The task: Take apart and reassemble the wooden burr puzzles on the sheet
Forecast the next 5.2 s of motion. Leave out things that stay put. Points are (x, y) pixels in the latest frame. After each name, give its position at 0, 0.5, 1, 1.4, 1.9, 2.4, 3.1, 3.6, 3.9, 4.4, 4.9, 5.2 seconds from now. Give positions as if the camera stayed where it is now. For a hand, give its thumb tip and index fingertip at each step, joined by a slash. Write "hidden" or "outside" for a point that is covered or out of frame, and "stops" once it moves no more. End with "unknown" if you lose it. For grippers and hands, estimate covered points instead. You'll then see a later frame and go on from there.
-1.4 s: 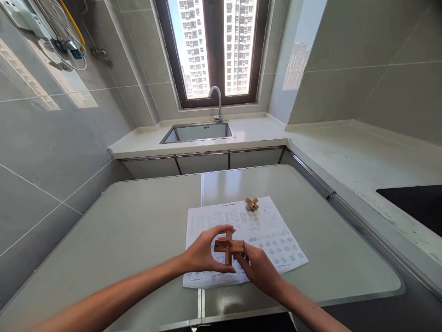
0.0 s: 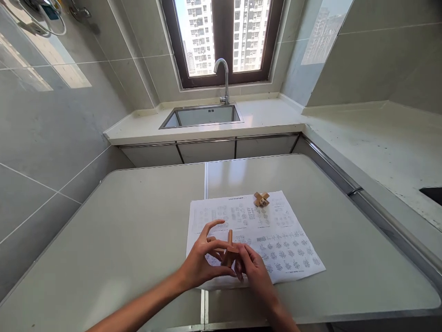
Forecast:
flat brown wooden slat with side notch: (227, 257) (234, 251) (208, 222) (203, 213) stops
flat brown wooden slat with T-shaped notch: (231, 248) (232, 235) (243, 233) (238, 240) (236, 242) (232, 242) (234, 253) (233, 255) (234, 257) (235, 260) (220, 244) (212, 230)
flat brown wooden slat with closed slot: (230, 247) (239, 237) (250, 238) (245, 245) (243, 247) (238, 247) (245, 260) (246, 265) (249, 268) (252, 273) (268, 275) (253, 255)
left hand: (237, 279)/(237, 253) (235, 257)/(232, 253) (211, 217)/(209, 220) (208, 206)/(206, 209) (208, 204)/(205, 206) (229, 228)/(225, 244) (229, 238)/(225, 253) (228, 240)/(224, 255) (228, 241)/(225, 256) (229, 242)/(226, 258) (217, 232)/(215, 249) (205, 227)/(206, 238)
right hand: (239, 243)/(234, 260) (247, 234)/(245, 253) (259, 235)/(252, 248) (255, 241)/(251, 260) (253, 240)/(250, 260) (249, 240)/(244, 257) (250, 249)/(239, 247) (249, 252)/(245, 249) (250, 254)/(245, 252) (252, 263)/(250, 257) (266, 258)/(257, 259) (252, 247)/(255, 248)

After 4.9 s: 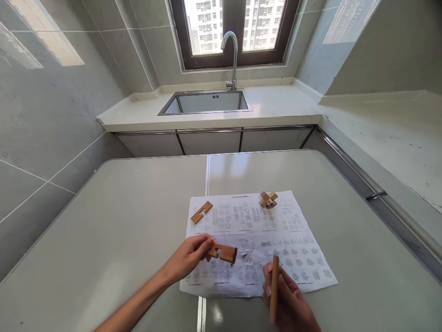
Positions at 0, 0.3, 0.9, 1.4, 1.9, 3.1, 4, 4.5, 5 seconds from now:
flat brown wooden slat with T-shaped notch: (221, 252) (211, 232) (217, 234) (219, 235) (211, 222) (204, 216) stops
flat brown wooden slat with closed slot: (274, 290) (257, 263) (230, 247) (226, 244) (214, 230) (207, 224) stops
pale notched wooden block: (269, 199) (269, 199) (269, 199) (269, 199) (269, 199) (269, 199) (268, 203) (244, 218) (239, 224)
pale notched wooden block: (269, 199) (269, 199) (269, 199) (269, 199) (269, 199) (269, 199) (268, 203) (244, 218) (239, 224)
pale notched wooden block: (269, 199) (269, 199) (269, 199) (269, 199) (269, 199) (269, 199) (268, 203) (244, 218) (239, 224)
left hand: (217, 240)/(215, 256) (205, 230)/(204, 240) (212, 236)/(209, 243) (223, 251)/(221, 236) (211, 235)/(212, 225) (202, 225)/(198, 211) (196, 222)/(194, 213) (229, 238)/(228, 219) (247, 241)/(244, 216)
right hand: (273, 272)/(262, 270) (257, 257)/(259, 255) (230, 239)/(234, 238) (229, 248)/(232, 234) (258, 259)/(255, 251) (264, 262)/(259, 261) (265, 212)/(265, 200) (255, 223)/(250, 228) (250, 228)/(245, 224)

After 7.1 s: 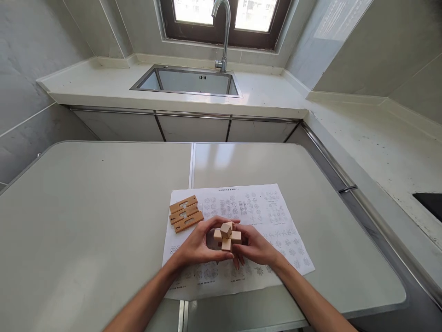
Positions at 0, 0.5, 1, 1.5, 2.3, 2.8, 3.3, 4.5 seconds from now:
pale notched wooden block: (227, 236) (228, 236) (224, 229) (224, 228) (224, 223) (226, 225) (226, 225) (220, 226)
pale notched wooden block: (228, 236) (229, 235) (229, 234) (228, 232) (229, 226) (230, 222) (233, 222) (225, 221)
pale notched wooden block: (227, 231) (228, 231) (225, 226) (224, 222) (234, 206) (229, 212) (231, 206) (229, 214)
left hand: (234, 261)/(236, 225) (237, 259)/(231, 226) (235, 249)/(229, 221) (234, 245)/(230, 219) (233, 236)/(225, 211) (230, 234)/(226, 216) (230, 234)/(227, 212) (227, 229)/(225, 211)
right hand: (226, 249)/(221, 241) (228, 241)/(234, 233) (224, 244)/(221, 224) (229, 230)/(222, 225) (240, 214)/(238, 212) (236, 218)/(233, 217) (239, 216)/(237, 212) (235, 217)/(239, 222)

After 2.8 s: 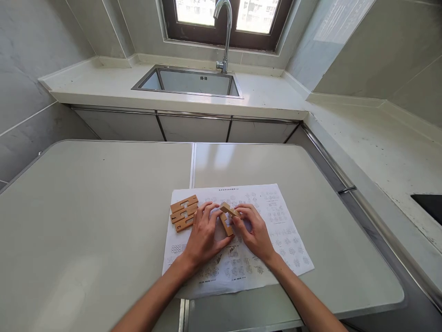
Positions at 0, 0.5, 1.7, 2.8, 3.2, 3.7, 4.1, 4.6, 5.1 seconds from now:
pale notched wooden block: (227, 224) (226, 225) (220, 225) (219, 239) (210, 240) (197, 242) stops
pale notched wooden block: (231, 221) (234, 222) (225, 220) hidden hidden (196, 233) stops
pale notched wooden block: (229, 211) (232, 205) (230, 214) hidden hidden (193, 227) stops
left hand: (230, 233)/(227, 216) (230, 233)/(228, 211) (227, 229)/(225, 210) (222, 233)/(234, 220) (206, 239)/(224, 230) (166, 196)/(164, 188) (165, 195)/(166, 193) (168, 197)/(168, 194) (168, 197)/(169, 196)
right hand: (237, 217)/(233, 216) (240, 215)/(238, 212) (236, 217)/(239, 222) (231, 224)/(226, 227) stops

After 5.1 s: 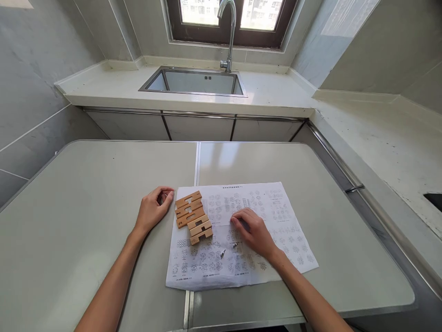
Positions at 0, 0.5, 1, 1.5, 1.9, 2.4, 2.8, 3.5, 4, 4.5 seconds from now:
flat brown wooden slat with closed slot: (191, 218) (191, 218) (191, 218) (191, 218) (191, 218) (191, 218) (191, 218) (191, 218) (198, 217) (201, 217)
left hand: (173, 193)/(174, 192) (174, 194)/(175, 193) (174, 194)/(175, 194) (174, 194)/(175, 194) (174, 194)/(175, 194) (174, 195)/(175, 195) (174, 195)/(175, 194) (183, 204)/(181, 199) (190, 214)/(183, 212) (190, 213)/(180, 212)

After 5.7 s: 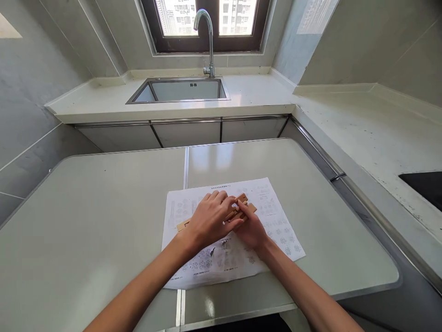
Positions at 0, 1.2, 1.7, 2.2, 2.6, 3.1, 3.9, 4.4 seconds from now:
flat brown wooden slat with side notch: (239, 200) (233, 202) (226, 204) (212, 195) (207, 206) (209, 211) (209, 218) (207, 217)
flat brown wooden slat with T-shaped notch: (237, 210) (235, 211) (228, 216) (228, 211) (234, 204) (233, 205) (231, 210) (227, 214)
flat brown wooden slat with closed slot: (245, 211) (244, 212) (238, 214) (239, 211) (241, 210) (242, 209) (241, 212) (236, 213)
left hand: (241, 219)/(238, 211) (212, 212)/(211, 217) (226, 209)/(231, 208) (210, 198)/(217, 200) (218, 209)/(215, 207) (227, 218)/(217, 214) (224, 215)/(224, 220) (217, 211)/(214, 222)
right hand: (238, 201)/(230, 199) (237, 198)/(228, 202) (224, 211)/(214, 214) (226, 209)/(226, 215) (234, 201)/(229, 205) (233, 204)/(227, 202) (242, 195)/(230, 196) (239, 196)/(226, 195)

